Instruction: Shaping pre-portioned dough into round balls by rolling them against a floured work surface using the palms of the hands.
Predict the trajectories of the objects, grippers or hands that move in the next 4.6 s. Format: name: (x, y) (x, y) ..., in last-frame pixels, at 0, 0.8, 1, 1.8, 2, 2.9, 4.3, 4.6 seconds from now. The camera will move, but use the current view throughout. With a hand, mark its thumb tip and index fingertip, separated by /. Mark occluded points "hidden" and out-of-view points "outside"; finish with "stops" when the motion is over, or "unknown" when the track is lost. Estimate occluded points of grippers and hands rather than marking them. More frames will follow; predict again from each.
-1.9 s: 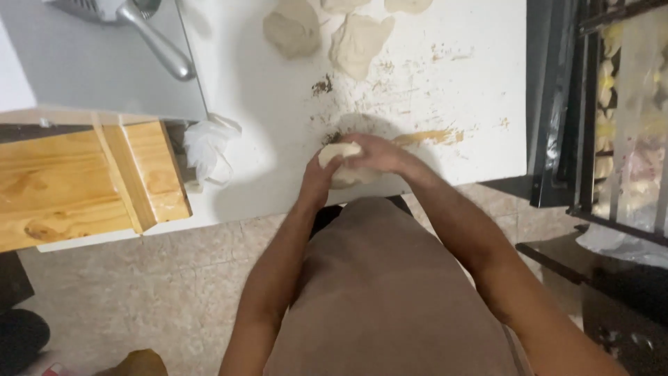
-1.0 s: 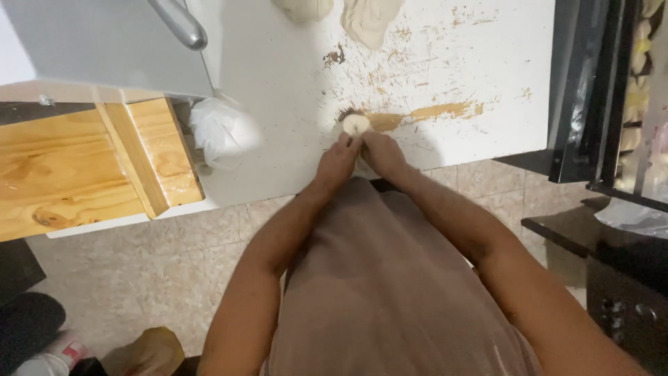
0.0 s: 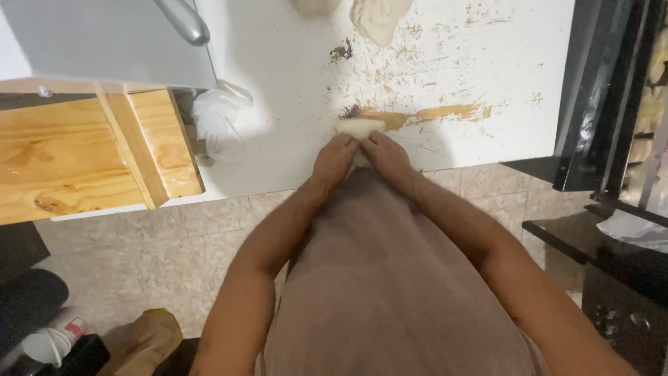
pale dough portion: (360, 132) (363, 132) (362, 124) (356, 121) (354, 113) (355, 109) (358, 117) (361, 119)
left hand: (354, 153)/(357, 144) (357, 150)/(357, 144) (356, 137)/(350, 134) (350, 132)/(352, 130) (356, 127)/(356, 129) (353, 126)/(352, 132) (351, 120)/(347, 94) (361, 135)/(360, 130)
right hand: (361, 150)/(364, 148) (364, 142)/(372, 141) (359, 133)/(363, 133) (365, 133)/(363, 127) (353, 138)/(352, 131) (358, 130)/(362, 131) (368, 122)/(360, 98) (370, 132)/(364, 125)

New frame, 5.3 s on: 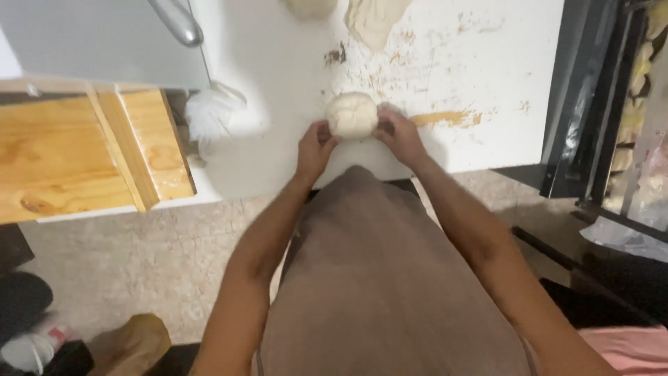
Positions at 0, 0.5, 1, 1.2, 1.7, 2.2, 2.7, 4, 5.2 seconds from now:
left hand: (338, 136)/(327, 123) (348, 115)/(345, 115) (351, 116)/(348, 112) (343, 114)/(346, 112) (347, 110)/(336, 97) (348, 112)/(347, 108) (350, 123)/(347, 121) (342, 90)/(342, 101) (342, 115)/(339, 95)
right hand: (371, 134)/(376, 115) (360, 116)/(360, 117) (369, 122)/(370, 116) (359, 118)/(354, 109) (361, 112)/(365, 94) (360, 113)/(353, 109) (353, 119)/(359, 121) (355, 94)/(350, 85) (359, 113)/(354, 97)

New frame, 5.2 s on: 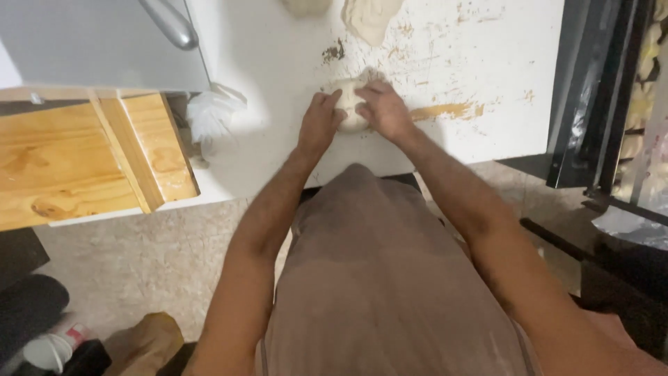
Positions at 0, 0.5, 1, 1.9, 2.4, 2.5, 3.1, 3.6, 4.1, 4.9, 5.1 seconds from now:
pale dough portion: (351, 107) (355, 103) (351, 101) (353, 95) (358, 103) (353, 96) (354, 103) (349, 98) (410, 83) (357, 130) (356, 139)
left hand: (343, 112)/(339, 92) (346, 113)/(345, 95) (345, 94)/(343, 90) (352, 114)/(351, 107) (355, 116)/(349, 116) (348, 95)/(345, 75) (335, 109)/(334, 99) (327, 100)/(320, 102) (388, 160)/(391, 148) (333, 128)/(332, 126) (340, 151)/(342, 161)
right hand: (359, 109)/(354, 93) (366, 116)/(363, 87) (357, 102)/(352, 89) (358, 111)/(360, 105) (359, 119)/(362, 117) (358, 100)/(358, 86) (373, 107)/(371, 102) (388, 107)/(382, 100) (404, 79)/(420, 70) (378, 109)/(362, 105) (400, 83)/(379, 81)

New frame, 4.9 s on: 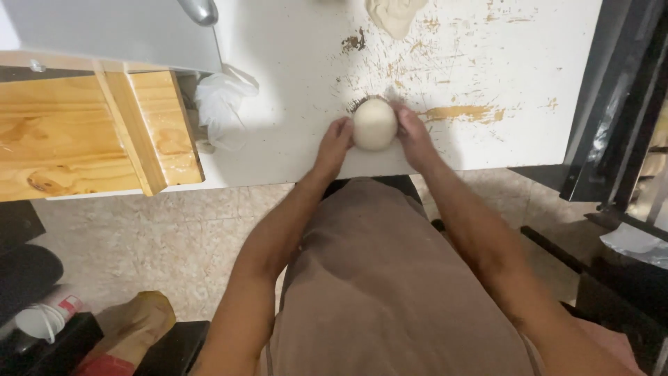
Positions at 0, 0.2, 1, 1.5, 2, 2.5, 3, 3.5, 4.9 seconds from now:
pale dough portion: (374, 124) (370, 134) (364, 137) (359, 135) (358, 131) (359, 128) (359, 133) (361, 130) (364, 124)
left hand: (349, 120)/(347, 119) (354, 145)/(353, 156) (339, 119)/(345, 133) (313, 116)/(321, 128) (342, 111)/(350, 124) (319, 127)/(330, 137) (346, 114)/(353, 126) (332, 125)/(339, 143) (320, 111)/(328, 122)
right hand: (399, 104)/(381, 99) (424, 79)/(401, 76) (429, 88)/(396, 79) (418, 113)/(390, 109) (405, 96)/(360, 99) (441, 93)/(402, 90) (382, 105)/(356, 103) (435, 91)/(393, 85) (418, 99)/(390, 97)

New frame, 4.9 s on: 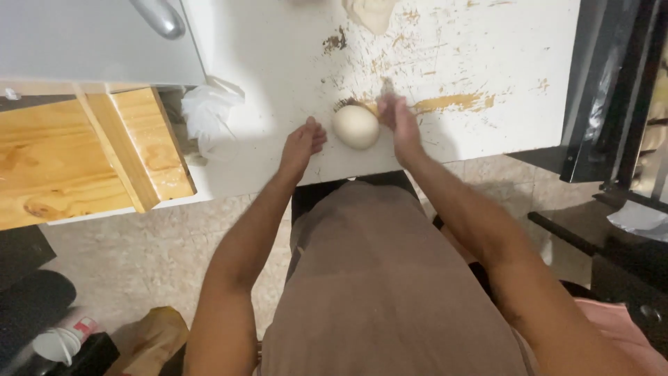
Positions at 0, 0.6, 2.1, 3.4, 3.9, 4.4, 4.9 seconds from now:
pale dough portion: (356, 126) (359, 127) (350, 133) (349, 138) (353, 137) (354, 130) (354, 125)
left hand: (311, 116)/(321, 127) (309, 113)/(340, 134) (314, 111)/(336, 127) (309, 120)/(323, 123) (328, 124)/(343, 136) (307, 117)/(321, 128) (333, 120)/(344, 131)
right hand: (406, 98)/(379, 98) (420, 85)/(386, 78) (382, 99)/(350, 101) (409, 111)/(375, 108) (408, 90)/(362, 88) (405, 112)/(367, 110) (413, 76)/(360, 72)

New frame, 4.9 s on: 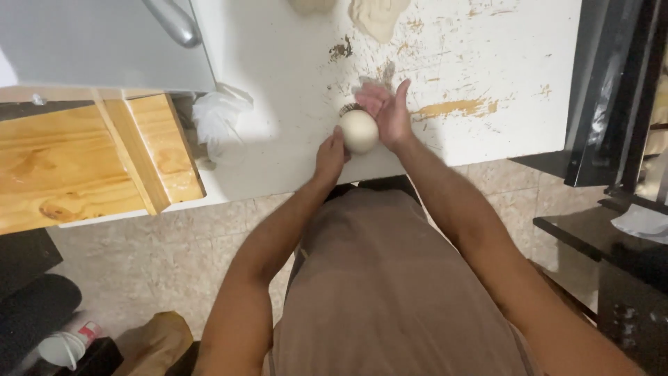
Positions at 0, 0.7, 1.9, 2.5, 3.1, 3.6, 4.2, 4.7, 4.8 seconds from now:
pale dough portion: (358, 131) (422, 122) hidden hidden hidden hidden hidden hidden hidden
pale dough portion: hidden outside outside outside (357, 148) (354, 135) stops
left hand: (337, 126)/(348, 137) (416, 157)/(418, 137) (323, 169)/(317, 168) (347, 122)/(335, 120) (343, 133)/(359, 128) (316, 131)/(323, 127) (346, 128)/(344, 124) (354, 148)/(351, 145) (353, 150)/(351, 150)
right hand: (415, 82)/(363, 79) (450, 91)/(415, 97) outside outside (371, 133)/(362, 128) (382, 134)/(384, 130) (379, 113)/(373, 109) (365, 141)/(370, 143) (361, 147)/(363, 147)

